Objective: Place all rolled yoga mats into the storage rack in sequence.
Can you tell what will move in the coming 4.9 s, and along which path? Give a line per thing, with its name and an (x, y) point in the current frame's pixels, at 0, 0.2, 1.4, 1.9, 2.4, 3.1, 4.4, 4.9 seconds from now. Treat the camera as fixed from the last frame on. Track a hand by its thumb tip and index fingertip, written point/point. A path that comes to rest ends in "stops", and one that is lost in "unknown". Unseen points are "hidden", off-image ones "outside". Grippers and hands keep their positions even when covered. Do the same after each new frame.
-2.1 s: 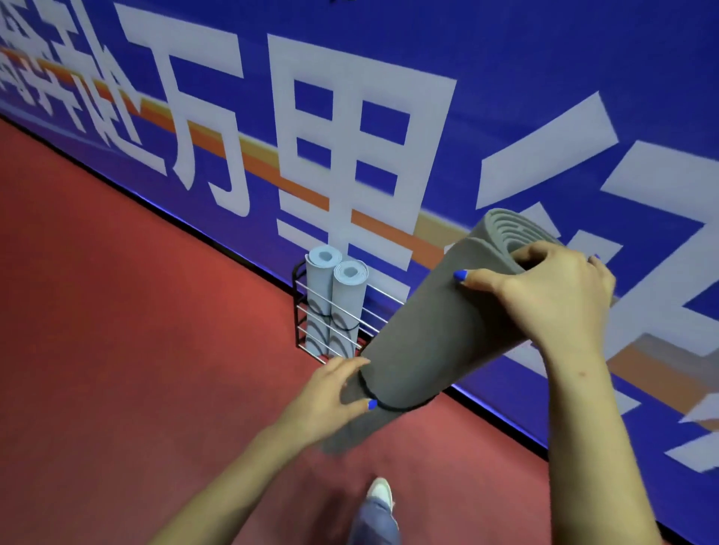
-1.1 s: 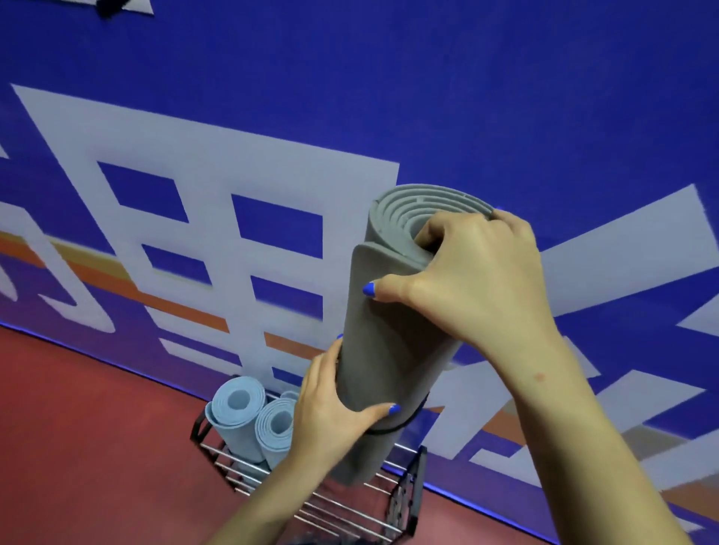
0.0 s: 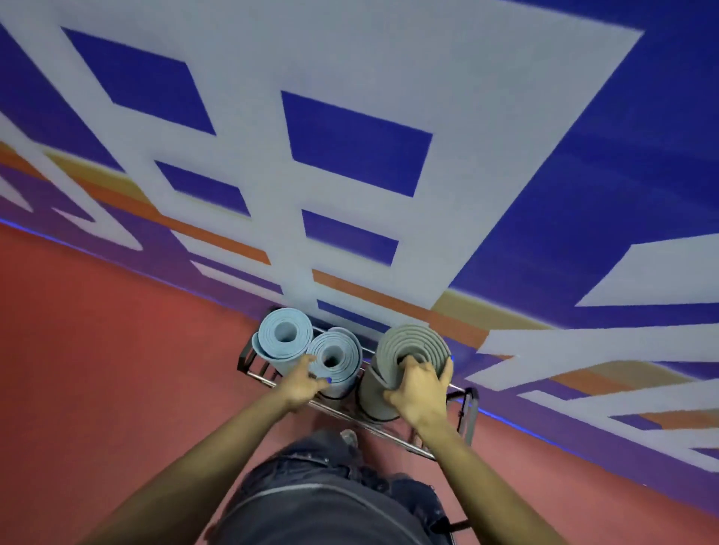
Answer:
grey rolled yoga mat: (401, 369) (392, 363) hidden hidden (379, 379) (386, 374) hidden hidden
left hand: (335, 381)/(322, 361) (266, 395)/(264, 379) (245, 458)/(238, 453) (279, 430)/(278, 425) (254, 440)/(249, 440) (356, 414)/(364, 414) outside unknown

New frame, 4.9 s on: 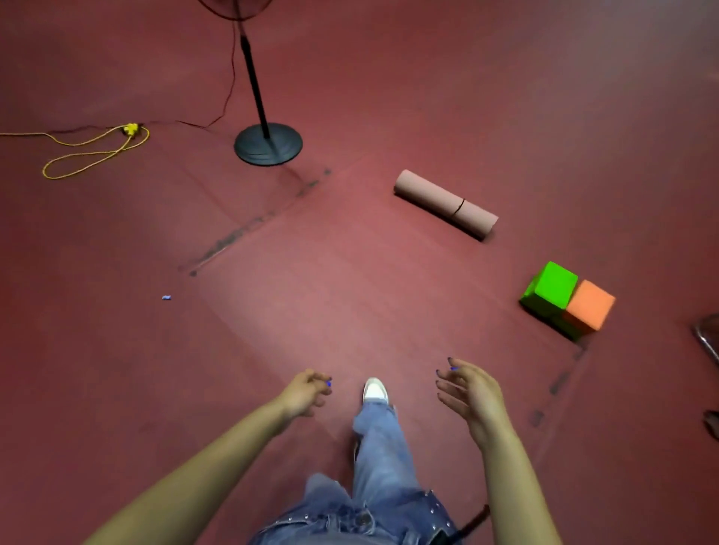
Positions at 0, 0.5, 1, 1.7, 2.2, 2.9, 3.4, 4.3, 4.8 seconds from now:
pink rolled yoga mat: (446, 203) (446, 203) (446, 203) (446, 203) (452, 204) (455, 190) (488, 119) (544, 210) (491, 536)
left hand: (325, 388)/(328, 382) (357, 238)/(354, 235) (388, 141)/(388, 140) (434, 113)/(437, 110) (417, 167)/(406, 170) (436, 147)/(425, 152) (491, 80)/(502, 75) (533, 151)/(557, 155) (500, 413)/outside
right hand: (451, 373)/(445, 360) (466, 205)/(462, 202) (467, 135)/(465, 134) (487, 126)/(487, 131) (460, 196)/(462, 201) (459, 188)/(459, 195) (485, 123)/(479, 122) (557, 158)/(560, 193) (528, 484)/outside

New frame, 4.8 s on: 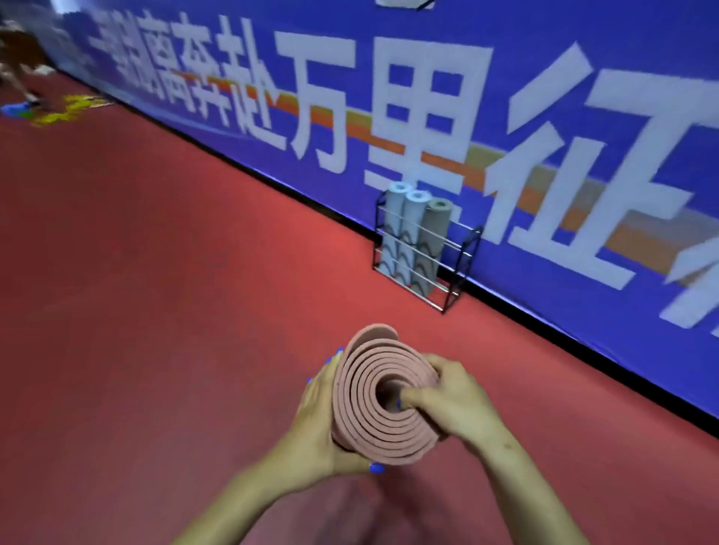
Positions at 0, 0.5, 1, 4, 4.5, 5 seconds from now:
pink rolled yoga mat: (384, 399) (485, 215) (474, 145) hidden hidden (466, 232)
left hand: (386, 472)/(342, 350) (511, 179)/(476, 144) (491, 120)/(471, 92) (458, 227)/(451, 232) (458, 235)/(453, 236) (452, 231)/(450, 234)
right hand: (400, 403)/(396, 376) (503, 158)/(503, 162) (492, 103)/(489, 105) unknown

